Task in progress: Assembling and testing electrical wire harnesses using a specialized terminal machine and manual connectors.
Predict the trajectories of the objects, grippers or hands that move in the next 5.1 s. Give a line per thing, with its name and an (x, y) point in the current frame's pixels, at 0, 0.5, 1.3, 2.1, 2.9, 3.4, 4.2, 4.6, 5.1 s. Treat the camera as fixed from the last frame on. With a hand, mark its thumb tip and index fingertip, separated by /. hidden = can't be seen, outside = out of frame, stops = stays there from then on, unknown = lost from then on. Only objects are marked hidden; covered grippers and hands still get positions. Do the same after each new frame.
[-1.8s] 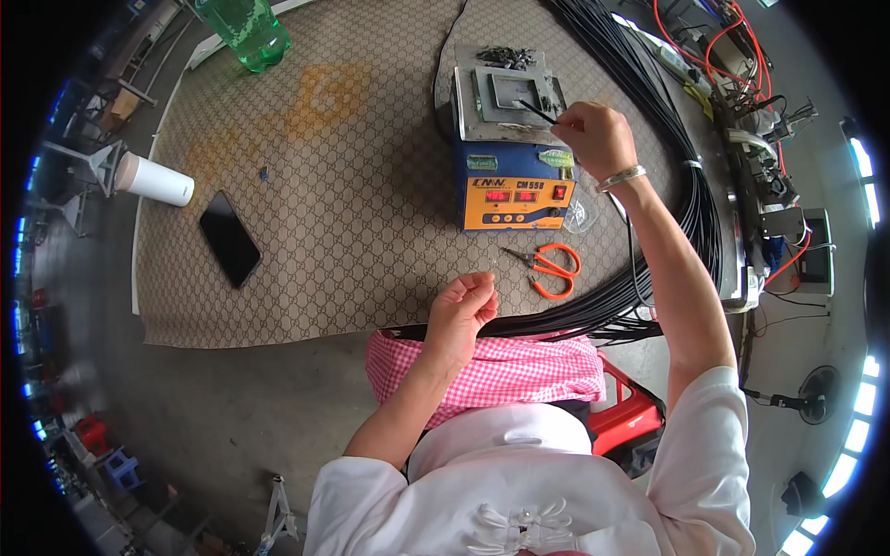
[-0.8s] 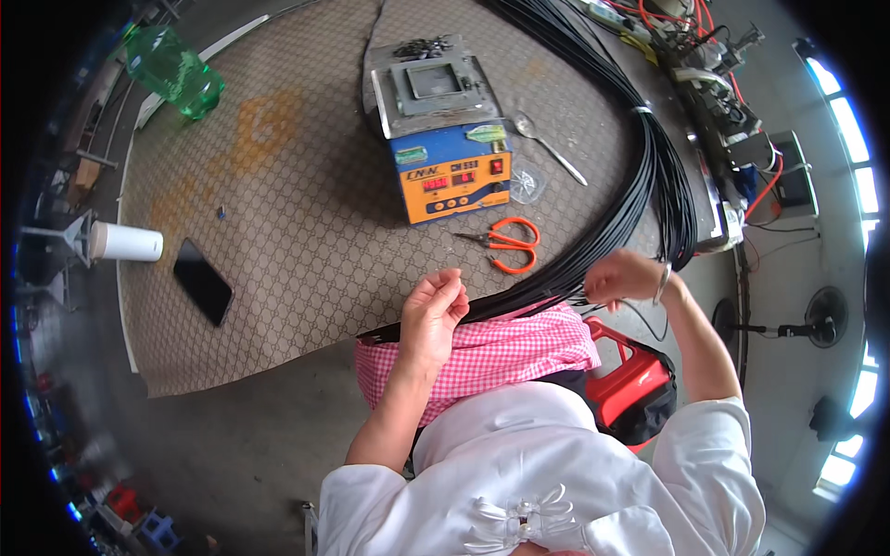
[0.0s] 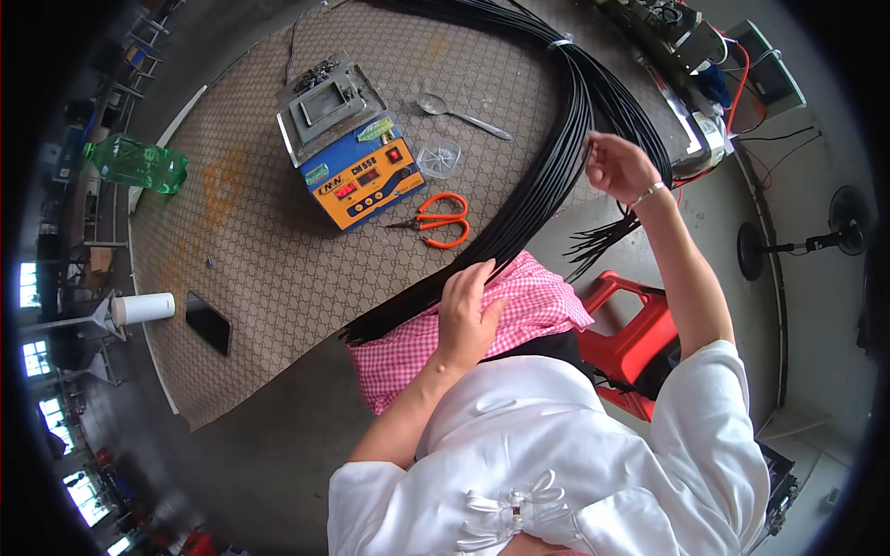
thin black cable: hidden (503, 287) (447, 297) (447, 274) (467, 291) (462, 278) (447, 277) (452, 266) (453, 271)
left hand: (500, 290)/(491, 261) (474, 309)/(471, 303) (438, 301)/(431, 298) (374, 269)/(382, 282) (446, 277)/(451, 273) (446, 258)/(446, 267) (429, 269)/(426, 270) (416, 267)/(426, 258) (425, 270)/(432, 261)
right hand: (596, 134)/(594, 146) (522, 241)/(522, 219) (456, 308)/(450, 295) (460, 279)/(464, 279) (481, 281)/(485, 292) (471, 275)/(479, 286) (458, 286)/(461, 291) (465, 268)/(466, 283) (467, 266)/(462, 285)

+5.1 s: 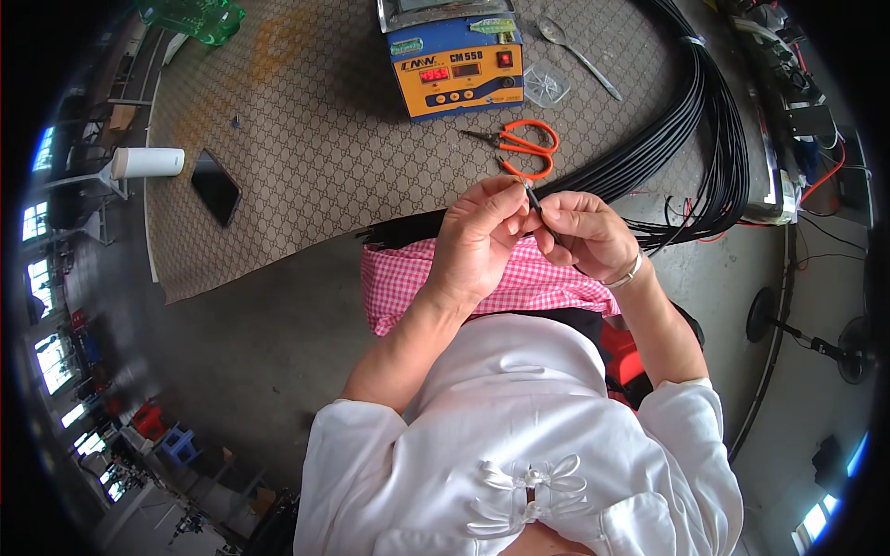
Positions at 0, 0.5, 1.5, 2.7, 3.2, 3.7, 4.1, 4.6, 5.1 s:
thin black cable: (537, 206) (531, 207) (524, 209) (536, 200) (531, 198) (528, 193) (579, 100) (571, 85) (573, 84)
left hand: (509, 192)/(521, 186) (507, 194)/(512, 187) (486, 175)/(499, 188) (484, 176)/(512, 181) (489, 179)/(510, 183) (485, 163)/(508, 177) (482, 181)/(498, 185) (477, 195)/(491, 198) (477, 201)/(491, 201)
right hand: (553, 207)/(538, 225) (538, 220)/(543, 220) (534, 222)/(535, 225) (553, 205)/(540, 202) (550, 201)/(538, 198) (551, 197)/(537, 195) (595, 109)/(590, 104) (584, 79)/(585, 81) (588, 78)/(587, 83)

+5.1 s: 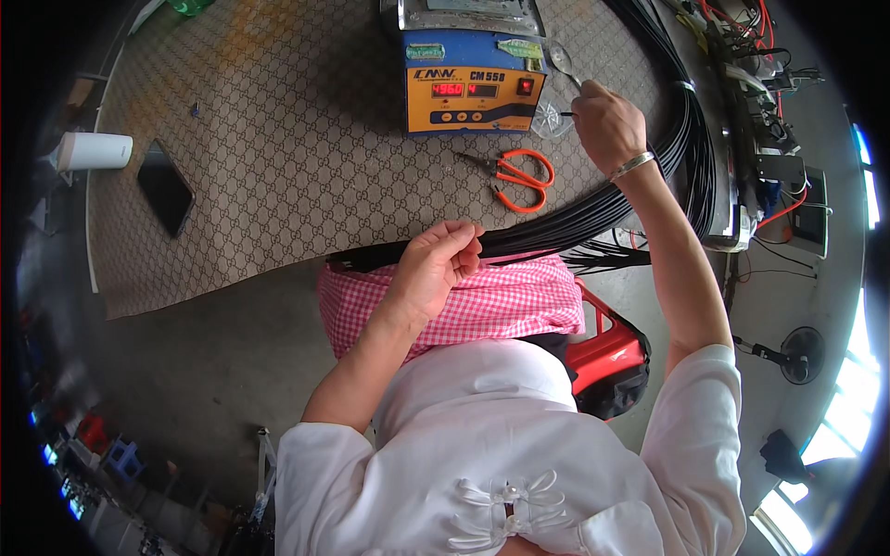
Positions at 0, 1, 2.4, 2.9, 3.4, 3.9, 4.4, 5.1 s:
thin black cable: (569, 114) outside outside outside outside (492, 55) (467, 86) (482, 76)
left hand: (465, 229)/(478, 230) (477, 238)/(482, 240) (477, 238)/(484, 237) (477, 239)/(484, 238) (479, 236)/(489, 237) (412, 90)/(453, 89) (408, 70)/(453, 85) (407, 86)/(452, 85)
right hand: (586, 111)/(583, 116) outside outside outside outside (515, 58)/(500, 58) (493, 90)/(481, 87) (503, 80)/(499, 70)

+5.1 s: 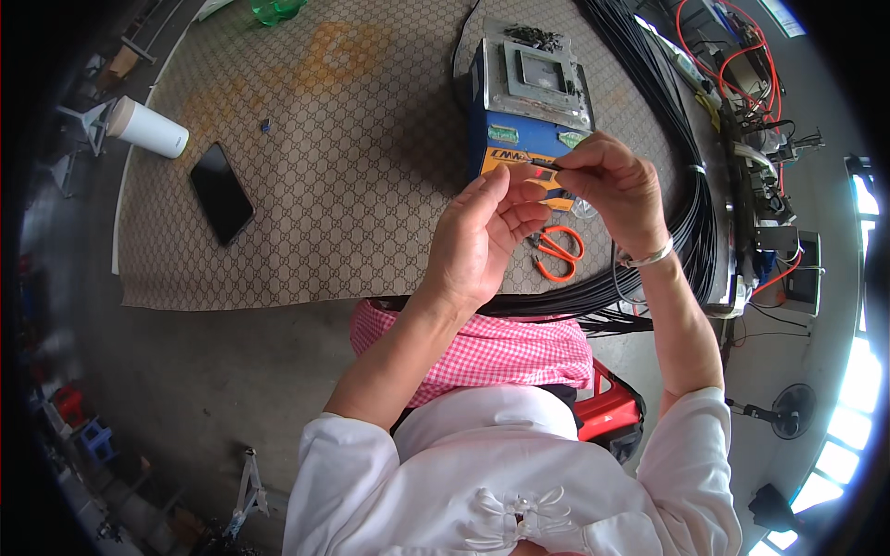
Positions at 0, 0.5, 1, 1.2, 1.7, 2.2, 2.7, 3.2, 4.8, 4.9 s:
thin black cable: (551, 167) (574, 79) (559, 82) (565, 83) (605, 188) (590, 269) (597, 337) hidden hidden hidden
thin black cable: hidden hidden hidden hidden hidden hidden hidden hidden (547, 313) (530, 304)
left hand: (495, 166)/(528, 171) (506, 211)/(520, 212) (504, 217)/(518, 218) (504, 220)/(518, 221) (558, 218)/(567, 206) (581, 255)/(592, 245) (581, 331)/(581, 314) (562, 338)/(563, 328) (499, 333)/(485, 334) (482, 313)/(476, 317)
right hand: (566, 173)/(565, 165) (594, 77)/(588, 77) (584, 79)/(574, 77) (588, 81)/(580, 79) (610, 207)/(617, 191) (591, 290)/(594, 272) (603, 350)/(605, 341) (647, 270)/(640, 277) (586, 306)/(580, 295) (569, 301)/(564, 293)

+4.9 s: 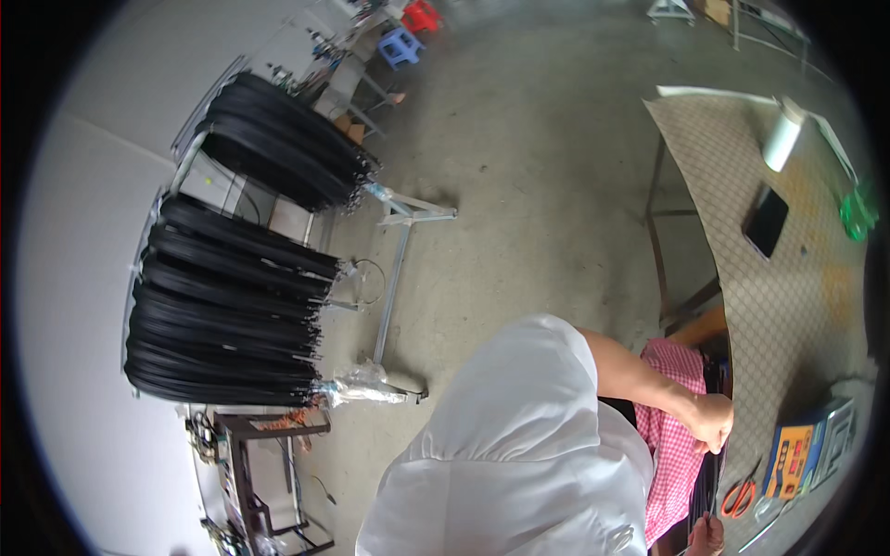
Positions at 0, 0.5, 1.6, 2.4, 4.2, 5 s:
thin black cable: (713, 486) hidden (742, 503) (740, 501) stops
left hand: (714, 453)/(707, 449) (754, 461)/(751, 451) (752, 487)/(754, 489) (754, 487)/(753, 492) (763, 470)/(753, 479) (763, 465)/(753, 481)
right hand: (710, 515)/(711, 511) (749, 468)/(749, 459) (734, 517)/(728, 509) (729, 512)/(727, 511) (727, 502)/(728, 504) (730, 509)/(727, 505)

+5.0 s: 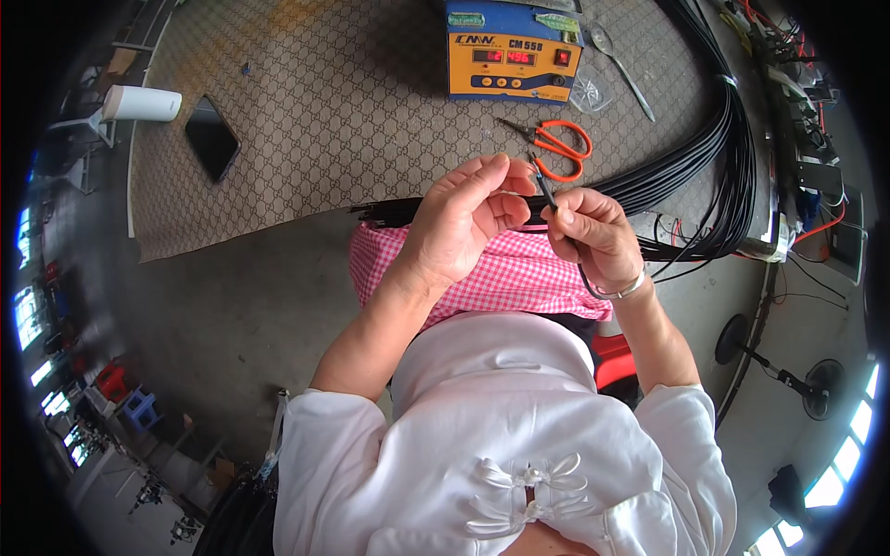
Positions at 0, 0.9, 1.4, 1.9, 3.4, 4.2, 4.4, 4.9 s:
thin black cable: (548, 193) (563, 191) (565, 185) (622, 109) (628, 59) outside outside outside
left hand: (494, 157)/(520, 173) (517, 157)/(539, 170) (519, 154)/(545, 161) (522, 169)/(539, 169) (507, 186)/(517, 185) unknown
right hand: (565, 209)/(556, 212) (584, 196)/(570, 220) (588, 190)/(570, 212) (635, 118)/(631, 118) (646, 60)/(647, 58) outside outside outside

